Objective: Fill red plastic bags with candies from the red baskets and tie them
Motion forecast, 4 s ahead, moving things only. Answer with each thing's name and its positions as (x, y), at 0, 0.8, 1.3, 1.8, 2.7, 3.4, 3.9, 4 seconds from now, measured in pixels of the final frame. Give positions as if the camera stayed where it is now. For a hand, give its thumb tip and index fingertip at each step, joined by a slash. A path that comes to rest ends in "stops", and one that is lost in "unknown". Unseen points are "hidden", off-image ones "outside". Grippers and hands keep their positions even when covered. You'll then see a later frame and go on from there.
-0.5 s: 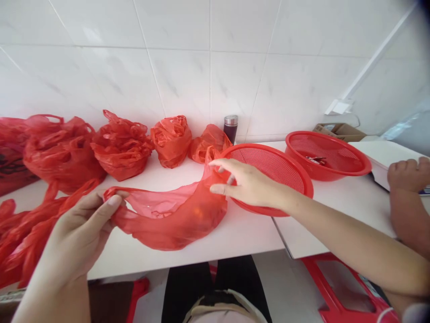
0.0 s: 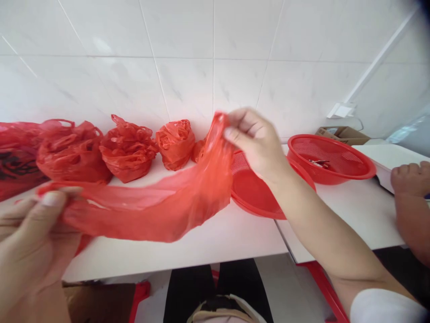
red plastic candy bag: (176, 205) (181, 220) (185, 213) (192, 209) (181, 209) (184, 200) (181, 203) (179, 203)
right hand: (218, 137)/(212, 135) (178, 172)/(171, 172) (193, 195)/(191, 194) (183, 182)/(178, 185) (189, 180)/(189, 182) (200, 179)/(200, 179) (205, 174)/(203, 176) (206, 173)/(204, 175)

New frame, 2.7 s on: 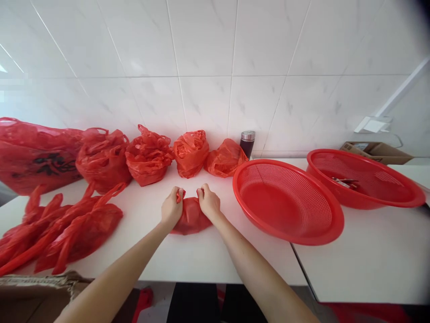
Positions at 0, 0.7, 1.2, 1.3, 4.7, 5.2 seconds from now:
red plastic candy bag: (191, 217) (195, 208) (191, 211) (190, 211) hidden hidden
left hand: (181, 190)/(183, 195) (182, 195)/(181, 196) (165, 210)/(168, 218) (165, 207)/(167, 214) unknown
right hand: (201, 189)/(201, 191) (212, 188)/(212, 188) (217, 184)/(215, 185) (218, 183)/(216, 184) (89, 299)/(61, 293) (75, 297)/(75, 289)

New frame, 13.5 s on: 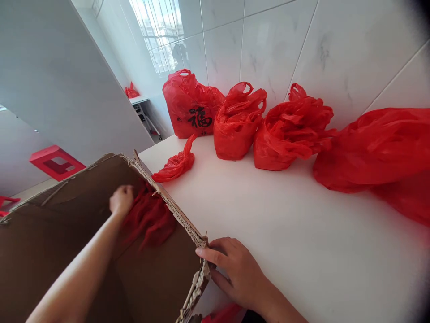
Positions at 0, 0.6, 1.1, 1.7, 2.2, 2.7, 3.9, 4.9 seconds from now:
tied red candy bag: (177, 166) (163, 152) (165, 194) (167, 236) (169, 237) (171, 239) hidden (165, 239)
left hand: (139, 190)/(134, 186) (152, 141)/(161, 151) unknown

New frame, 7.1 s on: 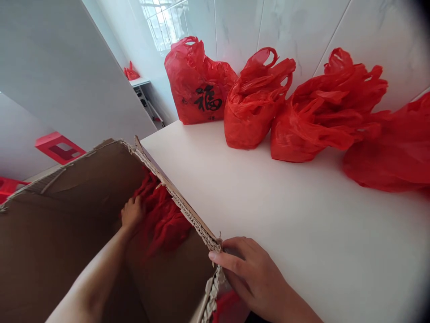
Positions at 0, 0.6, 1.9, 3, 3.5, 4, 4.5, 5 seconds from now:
tied red candy bag: (171, 229) (171, 229) (170, 212) (168, 220) hidden hidden hidden hidden
right hand: (232, 265)/(211, 255) (233, 267)/(211, 256) (232, 269)/(210, 256) (231, 268)/(211, 257) (226, 275)/(210, 252) outside outside outside

